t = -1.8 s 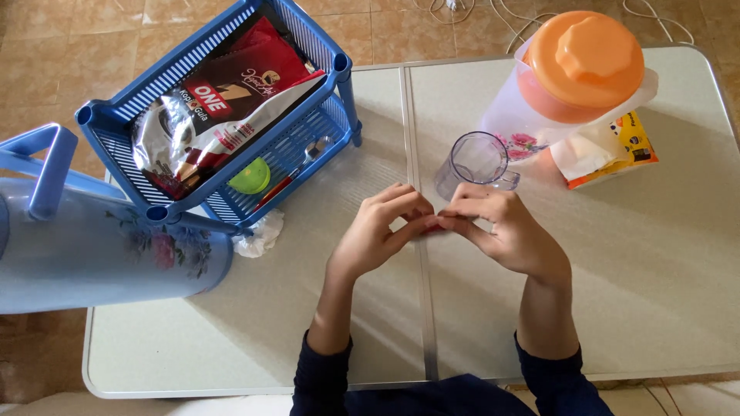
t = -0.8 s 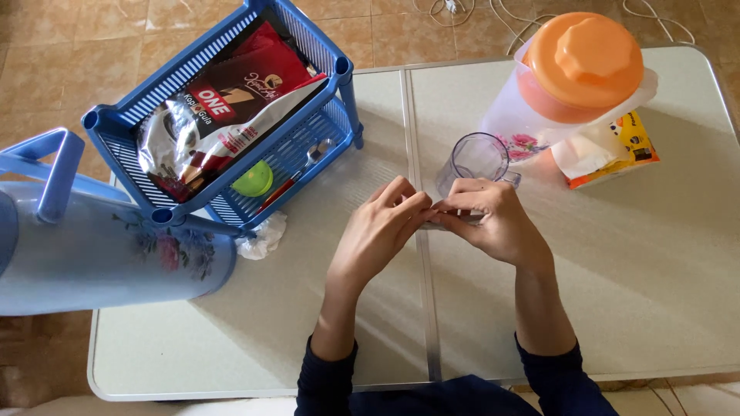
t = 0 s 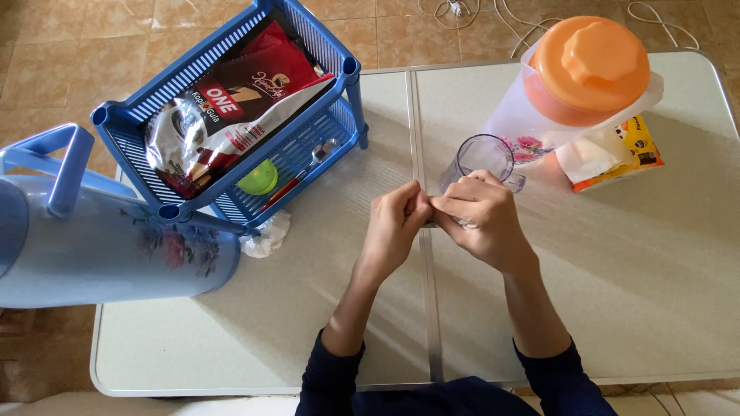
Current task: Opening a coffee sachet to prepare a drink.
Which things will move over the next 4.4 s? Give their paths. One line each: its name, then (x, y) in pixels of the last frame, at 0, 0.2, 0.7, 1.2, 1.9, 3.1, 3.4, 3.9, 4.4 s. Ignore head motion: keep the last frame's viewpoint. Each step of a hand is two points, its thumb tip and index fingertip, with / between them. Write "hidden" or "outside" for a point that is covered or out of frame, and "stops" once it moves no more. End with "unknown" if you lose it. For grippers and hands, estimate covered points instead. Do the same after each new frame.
small red and black coffee sachet: (430, 218) (421, 219) (441, 212) (435, 239) (428, 233) (429, 231) (430, 234) (425, 240) (474, 252)
left hand: (427, 199)/(418, 209) (416, 188)/(417, 208) (433, 196)/(426, 209) (441, 215)/(429, 224) (424, 187)/(426, 206) (424, 200)/(424, 214) (420, 189)/(422, 201) (429, 195)/(428, 205) (422, 218)/(429, 224)
right hand: (431, 214)/(433, 205) (431, 216)/(429, 207) (450, 203)/(451, 193) (444, 228)/(448, 221) (435, 209)/(442, 207) (443, 211)/(445, 210) (438, 205)/(437, 207) (439, 205)/(429, 211) (465, 186)/(459, 202)

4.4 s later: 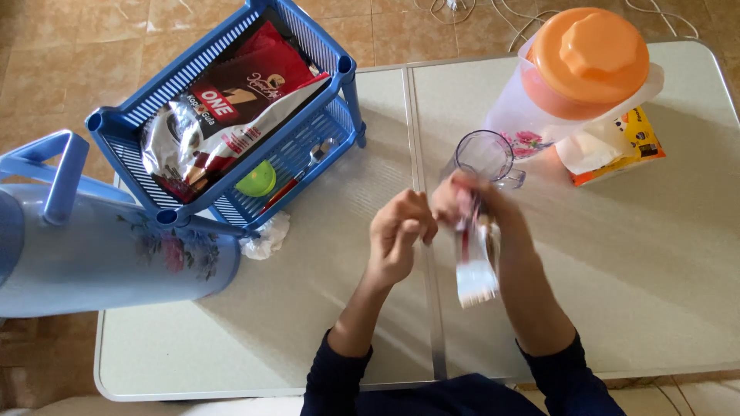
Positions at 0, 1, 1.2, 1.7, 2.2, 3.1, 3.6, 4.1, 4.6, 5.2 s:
small red and black coffee sachet: (475, 252) (459, 251) (470, 249) (429, 235) (433, 230) (421, 210) (440, 215) (437, 184) (413, 198) (440, 210)
left hand: (422, 219)/(429, 225) (443, 212)/(440, 203) (438, 221)/(441, 209) (424, 196)/(424, 195) (430, 198)/(423, 195) (412, 180)/(418, 200) (411, 187)/(410, 200) (392, 173)/(406, 190) (404, 190)/(408, 174) (420, 193)/(421, 190)
right hand: (465, 186)/(459, 202) (448, 202)/(440, 207) (452, 199)/(436, 198) (438, 202)/(446, 214) (434, 213)/(436, 204) (428, 202)/(422, 192) (444, 201)/(446, 191) (447, 191)/(448, 184) (424, 208)/(425, 170) (442, 197)/(447, 189)

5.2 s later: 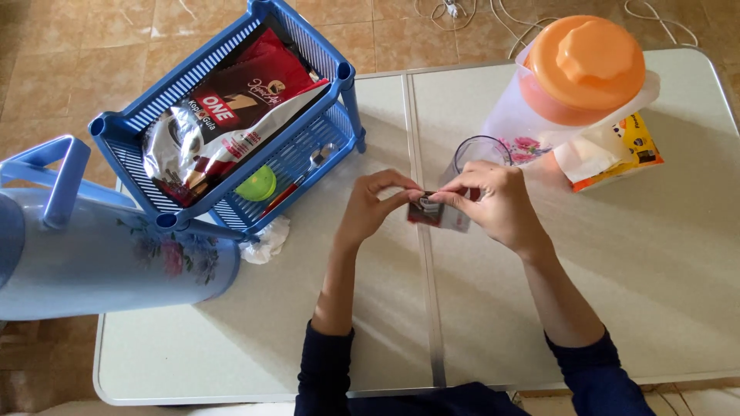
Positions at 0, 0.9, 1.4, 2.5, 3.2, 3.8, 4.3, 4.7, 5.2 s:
small red and black coffee sachet: (436, 210) (418, 209) (420, 225) (429, 221) (439, 219) (434, 225) (433, 230) (436, 221) (432, 226)
left hand: (416, 194)/(417, 191) (410, 182)/(414, 189) (414, 199)/(412, 203) (421, 217)/(425, 215) (420, 204)/(429, 200) (423, 220)/(423, 212) (424, 222)/(424, 215) (419, 212)/(423, 206) (422, 206)/(428, 203)
right hand: (437, 198)/(442, 190) (434, 203)/(442, 197) (426, 218)/(439, 205) (443, 224)/(444, 211) (451, 219)/(456, 208) (447, 220)/(450, 209) (446, 225)/(449, 218) (448, 223)/(452, 215) (444, 218)/(446, 212)

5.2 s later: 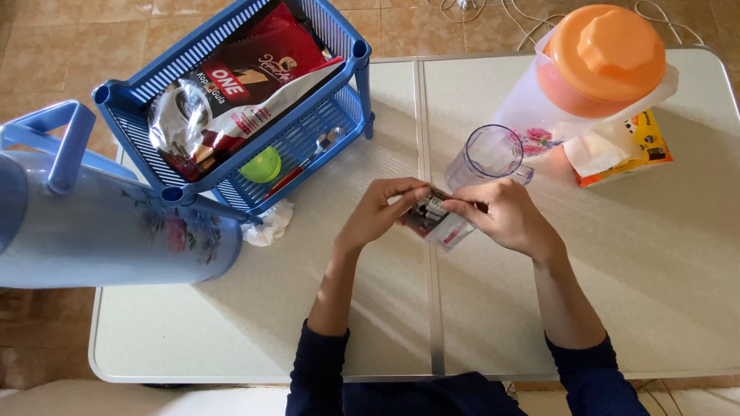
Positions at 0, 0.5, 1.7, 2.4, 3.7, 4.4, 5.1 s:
small red and black coffee sachet: (436, 216) (440, 209) (440, 217) (438, 222) (434, 225) (489, 231) (437, 224)
left hand: (427, 196)/(433, 193) (426, 193)/(432, 195) (439, 191)/(427, 198) (436, 195)/(429, 204) (429, 184)/(420, 193) (414, 179)/(418, 189) (435, 194)/(424, 199)
right hand: (449, 209)/(451, 203) (450, 190)/(464, 194) (447, 205)/(444, 199) (442, 210)/(436, 201) (434, 189)/(445, 198) (456, 174)/(445, 192) (437, 210)/(434, 201)

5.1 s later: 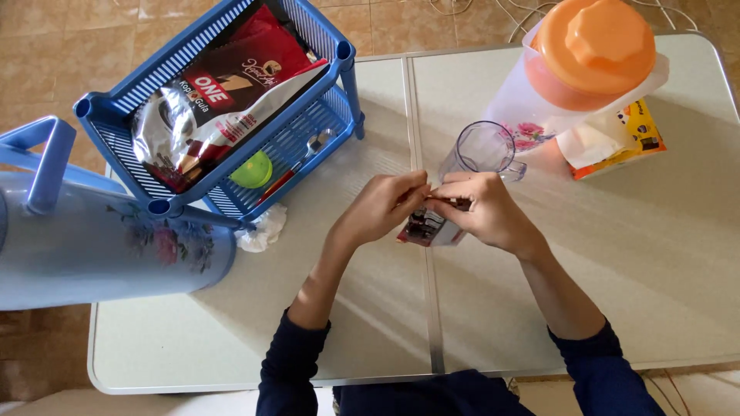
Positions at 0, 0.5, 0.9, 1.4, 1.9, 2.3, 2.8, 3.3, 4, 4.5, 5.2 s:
small red and black coffee sachet: (432, 221) (443, 202) (430, 217) (427, 200) (437, 198) (440, 208) (435, 203) (427, 201) (433, 213) (421, 208) (429, 205)
left hand: (430, 190)/(419, 195) (380, 168)/(370, 182) (429, 187)/(421, 201) (425, 172)/(413, 183) (408, 168)/(405, 183) (438, 194)/(431, 199) (433, 189)/(421, 190) (431, 180)/(418, 187) (413, 163)/(401, 172) (407, 180)/(402, 184) (417, 181)/(416, 185)
right hand: (433, 206)/(429, 197) (450, 188)/(448, 182) (433, 198)/(431, 191) (437, 190)/(431, 177) (440, 189)/(441, 181) (432, 205)/(436, 192) (435, 194)/(438, 188) (432, 187)/(433, 180) (443, 199)/(444, 191) (430, 206)/(429, 190) (437, 209)/(447, 197)

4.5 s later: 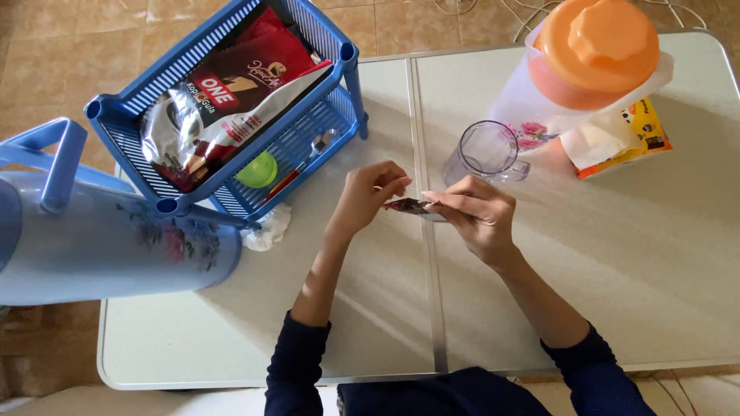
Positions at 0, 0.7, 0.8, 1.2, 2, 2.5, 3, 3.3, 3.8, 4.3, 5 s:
small red and black coffee sachet: (420, 208) (428, 205) (429, 209) (433, 214) (434, 219) (434, 206) (424, 208) (426, 206) (439, 223) (450, 222) (446, 219)
left hand: (407, 180)/(403, 184) (416, 181)/(416, 185) (413, 182)/(412, 185) (415, 195)/(410, 198) (432, 199)/(426, 191) (379, 166)/(383, 157) (339, 143)/(338, 140) (426, 200)/(434, 179) (435, 223)/(437, 211) (440, 230)/(442, 219) (445, 207)/(441, 198)
right hand: (430, 206)/(428, 191) (436, 209)/(446, 197) (438, 211)/(444, 195) (450, 211)/(445, 198) (457, 207)/(459, 208) (459, 196)/(460, 182) (445, 205)/(437, 190) (447, 201)/(447, 187) (458, 222)/(461, 213) (466, 220)/(469, 211) (455, 209)/(452, 199)

